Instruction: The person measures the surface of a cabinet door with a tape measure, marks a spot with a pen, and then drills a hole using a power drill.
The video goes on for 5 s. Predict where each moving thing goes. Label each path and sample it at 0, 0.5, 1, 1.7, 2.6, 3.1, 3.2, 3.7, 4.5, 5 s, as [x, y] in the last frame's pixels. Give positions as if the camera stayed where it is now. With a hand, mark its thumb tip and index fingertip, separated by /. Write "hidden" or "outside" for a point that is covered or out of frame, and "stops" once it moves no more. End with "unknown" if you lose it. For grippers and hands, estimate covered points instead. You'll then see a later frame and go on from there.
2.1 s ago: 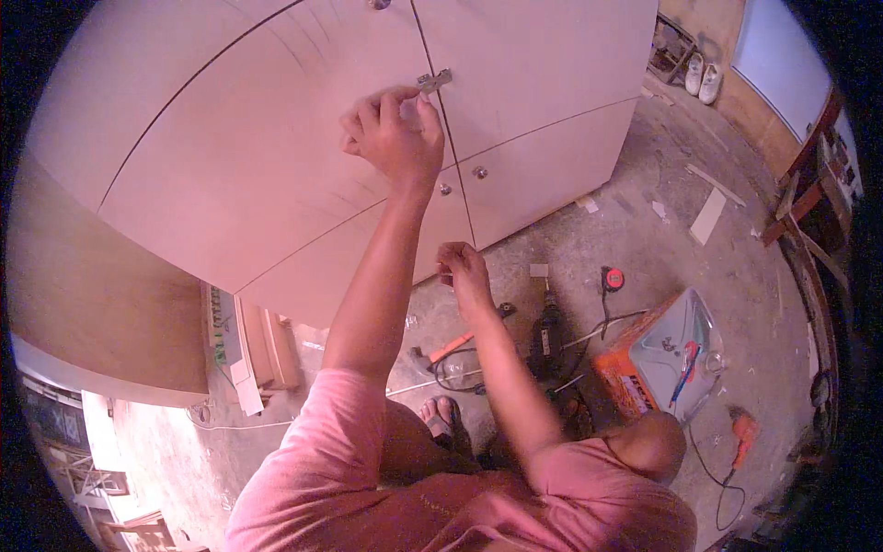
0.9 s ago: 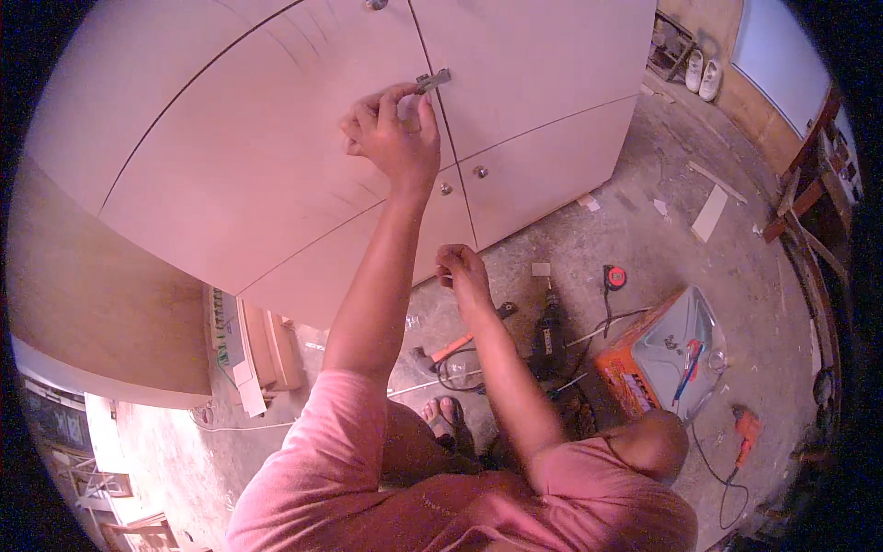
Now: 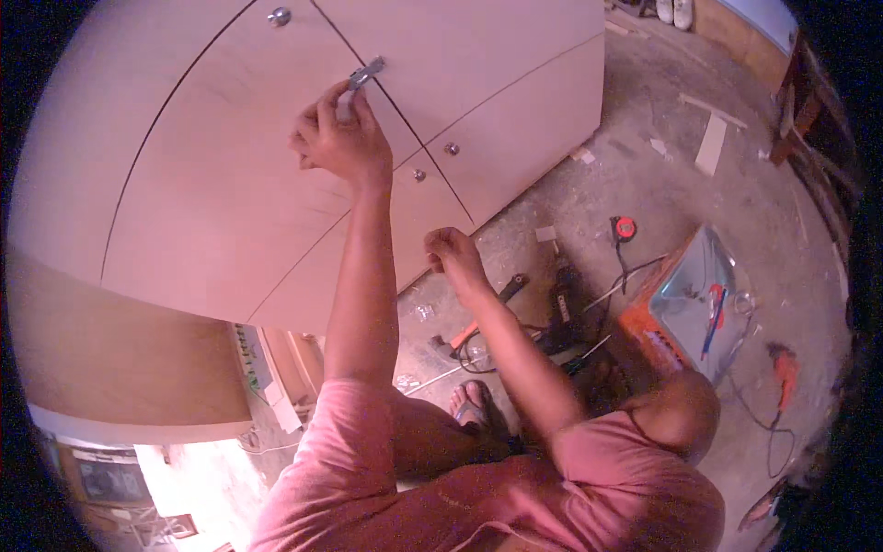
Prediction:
metal hasp latch: [363, 75] [342, 75] stops
left hand: [357, 94]/[347, 87] [347, 99]/[330, 96] [348, 94]/[334, 93] [347, 95]/[333, 96] [362, 86]/[342, 93] [350, 87]/[334, 91] [351, 87]/[335, 89] [356, 86]/[338, 89] [363, 88]/[346, 88] [349, 87]/[337, 90]

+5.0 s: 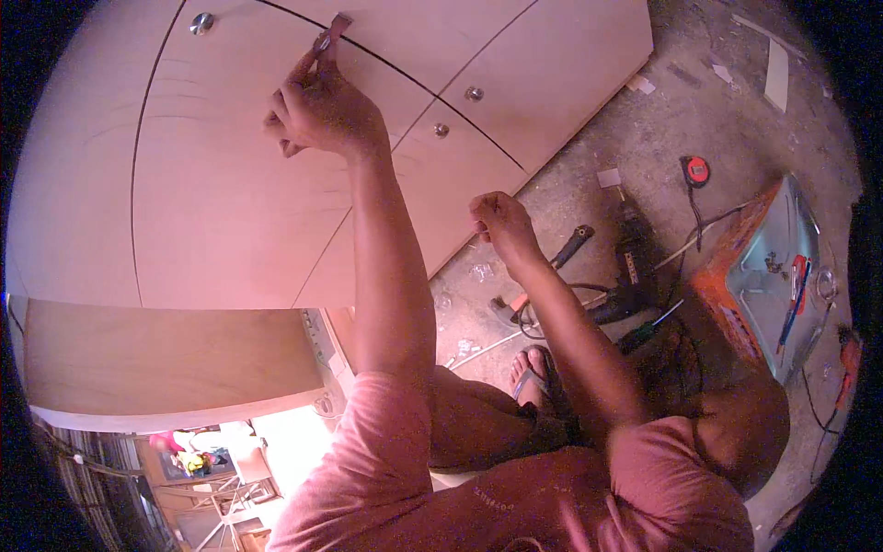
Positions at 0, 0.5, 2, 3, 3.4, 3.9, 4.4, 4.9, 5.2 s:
black power drill: [635, 264] [635, 264] [635, 264] [644, 390] [664, 355] [700, 216] [565, 197] [538, 199] [537, 198]
metal hasp latch: [328, 37] [335, 33] hidden [343, 18] stops
small screw: hidden hidden hidden hidden hidden hidden [371, 67] [381, 86] [389, 84]
left hand: [330, 54]/[318, 61] [335, 54]/[321, 55] outside [767, 259]/[760, 253] [765, 231]/[763, 228] [406, 12]/outside [345, 72]/[371, 67] [348, 75]/[379, 74] [359, 76]/[384, 80]
right hand: [473, 202]/[474, 211] [472, 211]/[472, 213] [625, 288]/[648, 283] [666, 366]/[650, 364] [668, 371]/[649, 369] [628, 344]/[632, 268] [570, 292]/[581, 252] [541, 293]/[568, 234] [545, 276]/[557, 244]

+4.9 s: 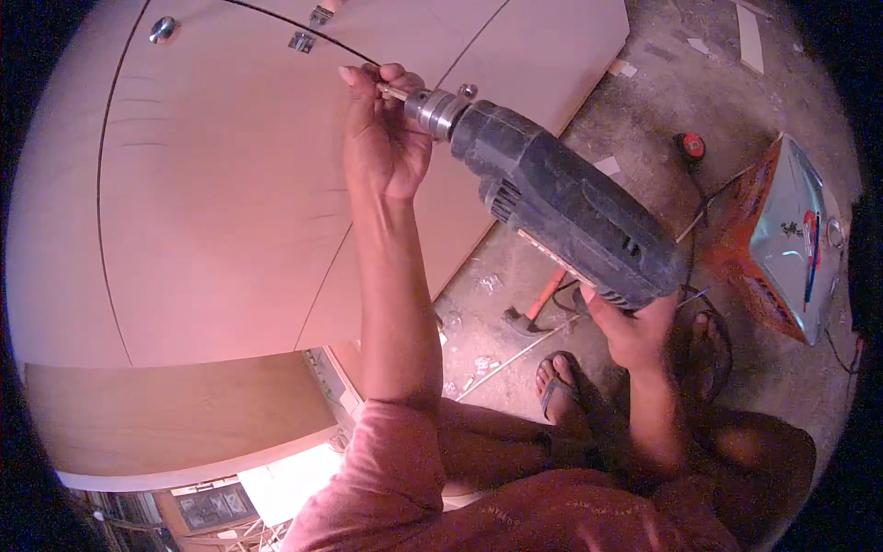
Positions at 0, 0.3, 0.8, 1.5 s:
black power drill: [563, 196] [564, 195] [541, 189] [481, 166]
small screw: [375, 84] [384, 81] [357, 68] [311, 47]
left hand: [334, 75]/[371, 71] [348, 76]/[378, 77] [335, 68]/[361, 64] [309, 59]/[319, 39]
right hand: [587, 300]/[606, 229] [592, 280]/[599, 242] [564, 298]/[595, 220] [506, 273]/[546, 190]

